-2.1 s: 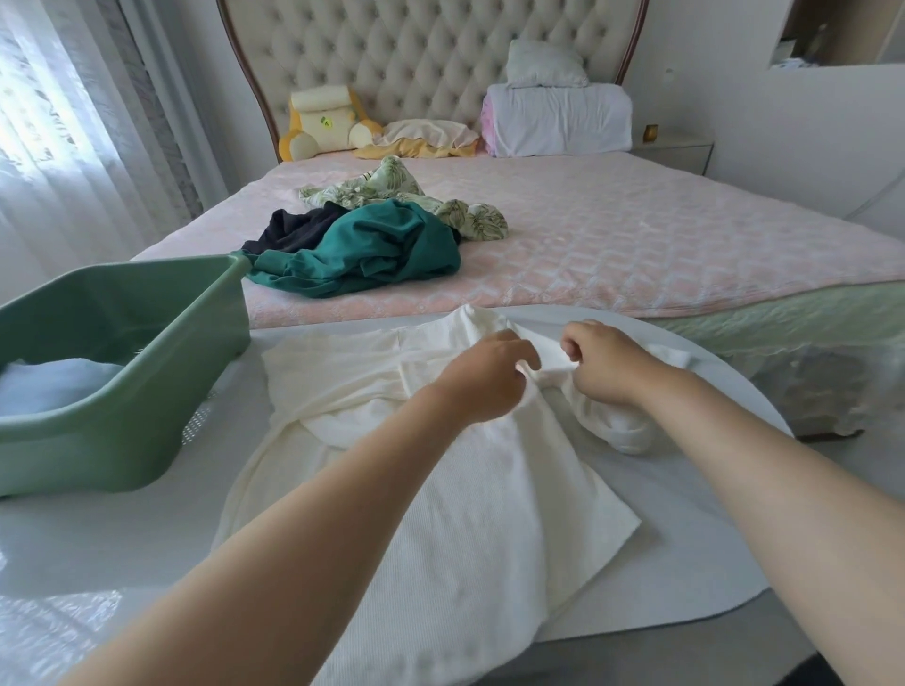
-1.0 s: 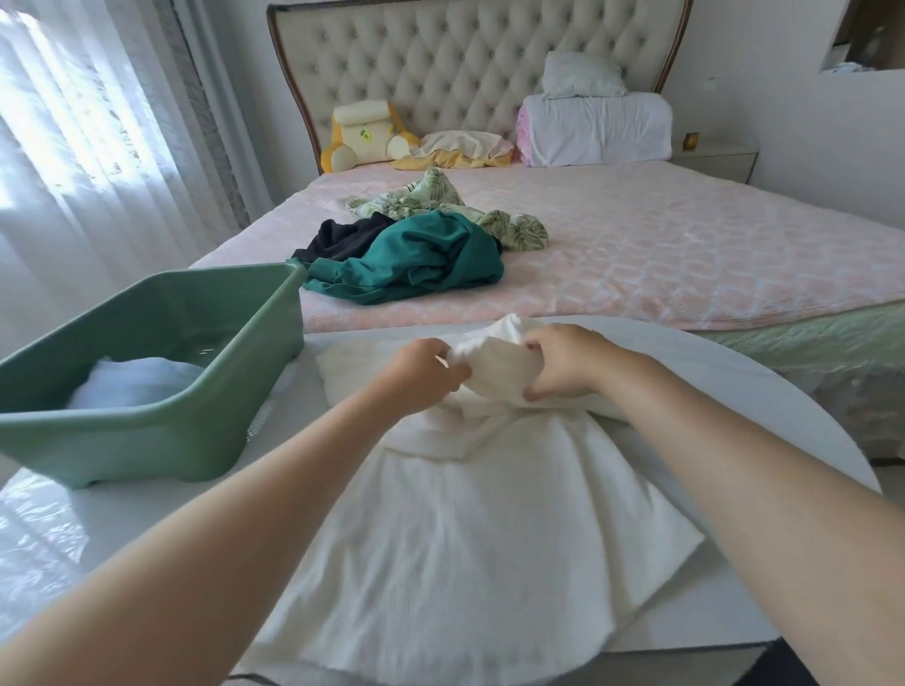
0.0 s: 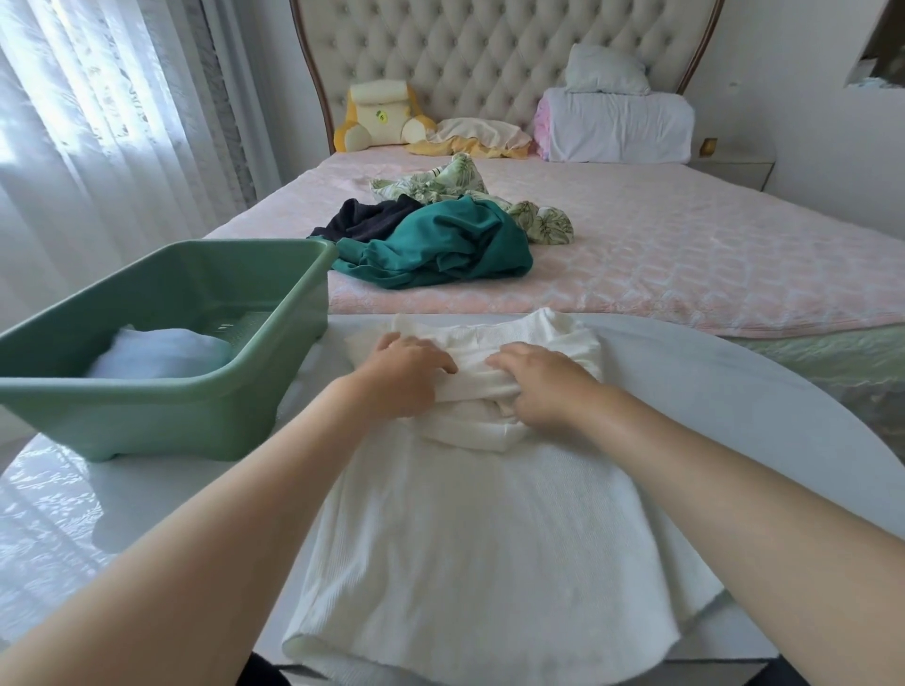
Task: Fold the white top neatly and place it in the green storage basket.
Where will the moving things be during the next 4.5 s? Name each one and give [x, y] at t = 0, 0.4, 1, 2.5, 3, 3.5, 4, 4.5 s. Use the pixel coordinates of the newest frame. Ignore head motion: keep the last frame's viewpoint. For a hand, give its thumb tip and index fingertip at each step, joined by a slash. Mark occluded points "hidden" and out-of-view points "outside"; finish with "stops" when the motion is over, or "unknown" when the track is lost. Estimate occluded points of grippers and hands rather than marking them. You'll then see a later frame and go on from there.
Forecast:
left hand: [421, 383]/[457, 362] [392, 336]/[424, 338] [425, 375]/[443, 363] [398, 393]/[422, 364] [358, 389]/[390, 361] [377, 392]/[385, 381] [359, 350]/[378, 350] [428, 398]/[425, 360]
right hand: [518, 395]/[487, 360] [574, 373]/[548, 371] [549, 356]/[527, 359] [500, 381]/[495, 346] [525, 380]/[499, 349] [568, 390]/[544, 375] [452, 378]/[453, 394] [451, 374]/[430, 341]

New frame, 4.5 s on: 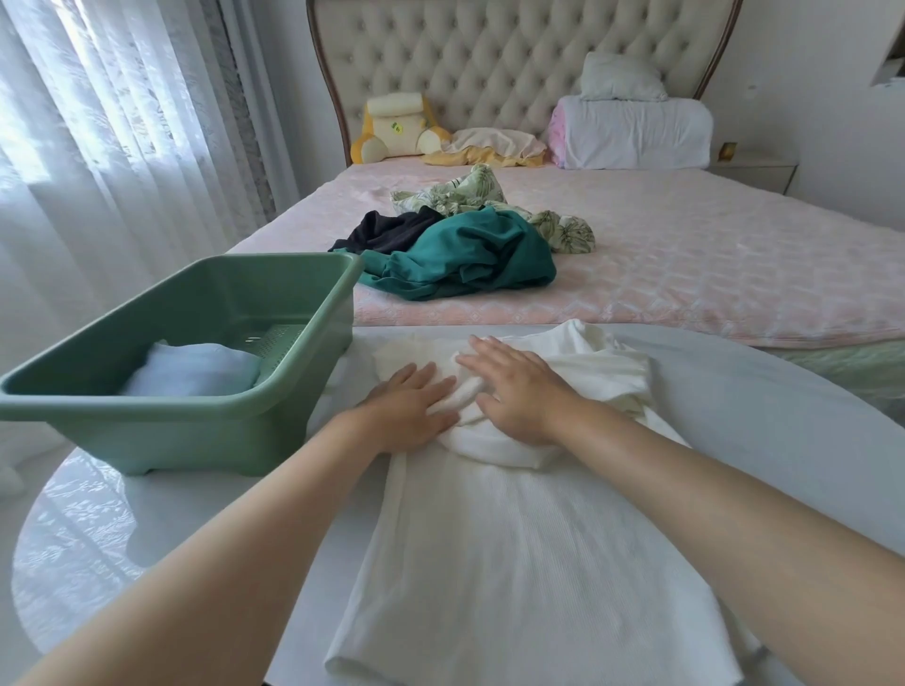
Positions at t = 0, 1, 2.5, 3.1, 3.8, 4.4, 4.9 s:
white top: [520, 488] [514, 498] [561, 485] [573, 487] [508, 464] [502, 442] [506, 481]
left hand: [457, 412]/[452, 373] [402, 390]/[386, 373] [483, 371]/[487, 340] [510, 382]/[503, 359] [467, 377]/[451, 342] [408, 482]/[396, 476] [499, 565]/[505, 584]
right hand: [480, 389]/[459, 354] [466, 400]/[453, 385] [513, 364]/[491, 349] [551, 384]/[527, 359] [491, 383]/[485, 352] [459, 515]/[434, 486] [504, 440]/[488, 418]

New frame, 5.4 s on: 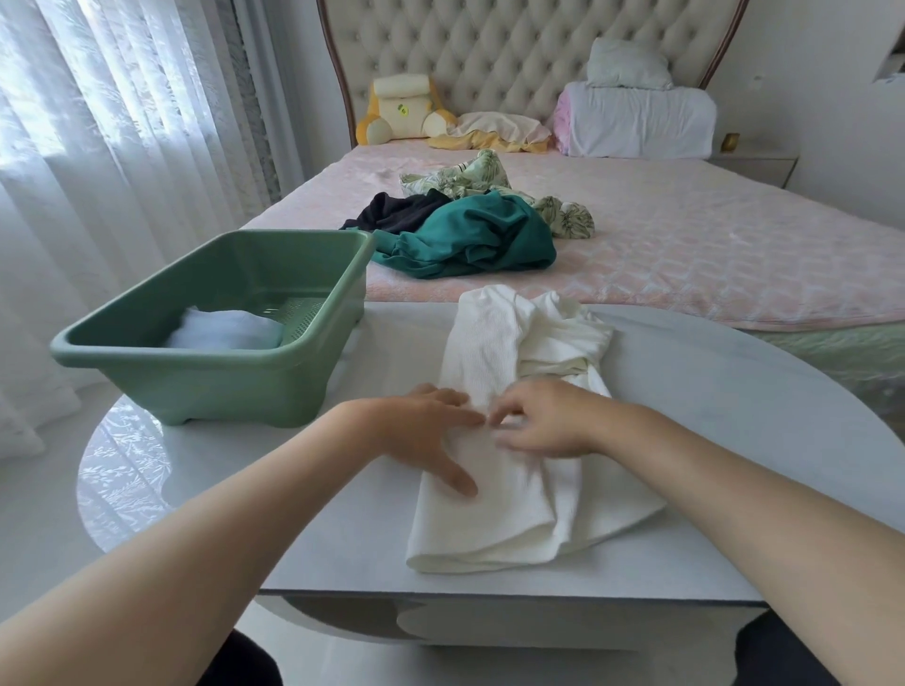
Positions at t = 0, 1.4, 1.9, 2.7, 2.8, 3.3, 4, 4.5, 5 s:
white top: [516, 460] [541, 456] [530, 444] [531, 440] [518, 438] [514, 440] [508, 447] [515, 429] [512, 417]
left hand: [475, 489]/[487, 413] [527, 364]/[517, 333] [523, 353]/[520, 325] [462, 284]/[483, 293] [436, 268]/[469, 290] [439, 330]/[441, 335] [465, 321]/[466, 306] [487, 330]/[495, 311] [480, 326]/[471, 300]
right hand: [495, 439]/[485, 418] [528, 377]/[526, 345] [566, 354]/[593, 324] [513, 300]/[522, 300] [489, 315]/[481, 319] [470, 352]/[485, 313] [440, 392]/[471, 323] [461, 365]/[489, 305] [499, 381]/[517, 331]

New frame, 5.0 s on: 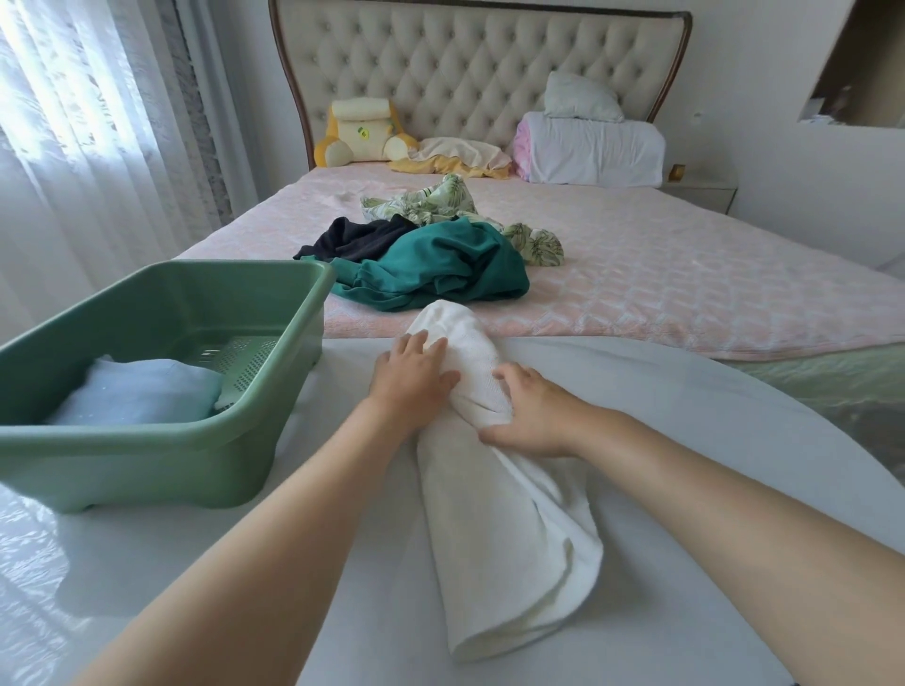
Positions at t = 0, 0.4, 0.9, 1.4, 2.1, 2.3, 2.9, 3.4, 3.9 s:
white top: [495, 474] [510, 479] [480, 445] [473, 490] [479, 487] [478, 476] [480, 455] stops
left hand: [456, 369]/[444, 338] [499, 469]/[503, 452] [469, 449]/[448, 459] [420, 527]/[397, 565] [464, 507]/[456, 444] [462, 544]/[478, 494] [481, 565]/[487, 515] [456, 456]/[433, 432] [453, 442]/[474, 419]
right hand: [480, 436]/[496, 374] [513, 462]/[534, 449] [464, 489]/[450, 509] [500, 509]/[455, 438] [489, 501]/[480, 433] [513, 539]/[478, 504] [528, 513]/[521, 515] [513, 446]/[529, 450] [518, 441]/[502, 428]

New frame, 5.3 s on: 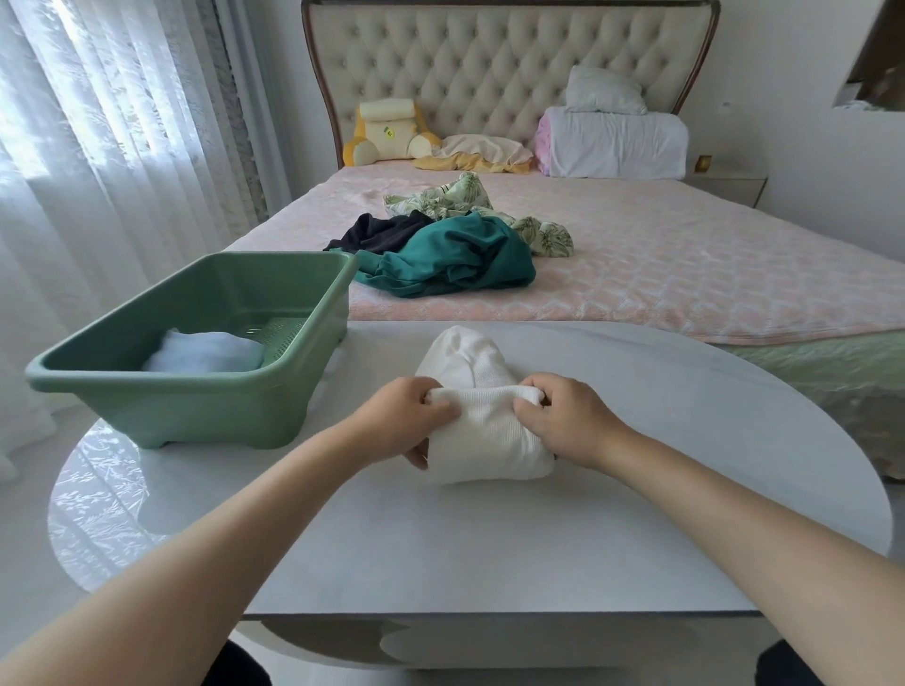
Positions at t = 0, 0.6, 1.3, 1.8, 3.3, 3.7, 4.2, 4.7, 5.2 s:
white top: [481, 413] [485, 398] [479, 408] [482, 396] [471, 404] [462, 403] [467, 396] stops
left hand: [453, 408]/[445, 420] [490, 473]/[483, 382] [456, 391]/[451, 394] [478, 440]/[455, 342] [421, 352]/[421, 372] [401, 370]/[393, 382] [473, 440]/[436, 355] [425, 395]/[405, 399] [410, 411]/[398, 429]
right hand: [516, 403]/[525, 415] [504, 399]/[511, 392] [500, 382]/[517, 398] [490, 424]/[503, 395] [493, 358]/[496, 368] [508, 349]/[510, 367] [494, 362]/[520, 378] [506, 360]/[521, 390] [523, 348]/[540, 376]

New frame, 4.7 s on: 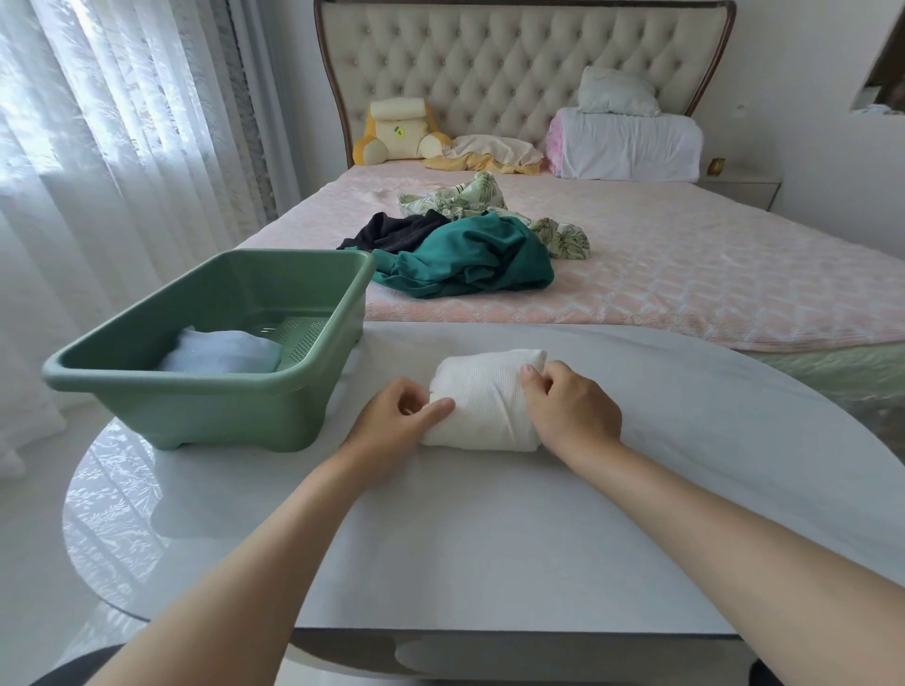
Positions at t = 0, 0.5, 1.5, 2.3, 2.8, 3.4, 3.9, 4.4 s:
white top: [485, 402] [488, 398] [482, 403] [463, 409] [482, 415] [476, 437] [356, 250] [270, 322]
left hand: [449, 400]/[427, 403] [433, 415]/[421, 434] [452, 447]/[472, 364] [464, 383]/[446, 375] [459, 410]/[465, 337] [458, 440]/[483, 396] [332, 274]/[335, 208] [256, 306]/[260, 296]
right hand: [533, 364]/[547, 396] [549, 352]/[566, 381] [503, 428]/[483, 354] [477, 400]/[474, 378] [483, 431]/[488, 349] [477, 458]/[442, 385] [348, 270]/[359, 171] [251, 279]/[246, 241]

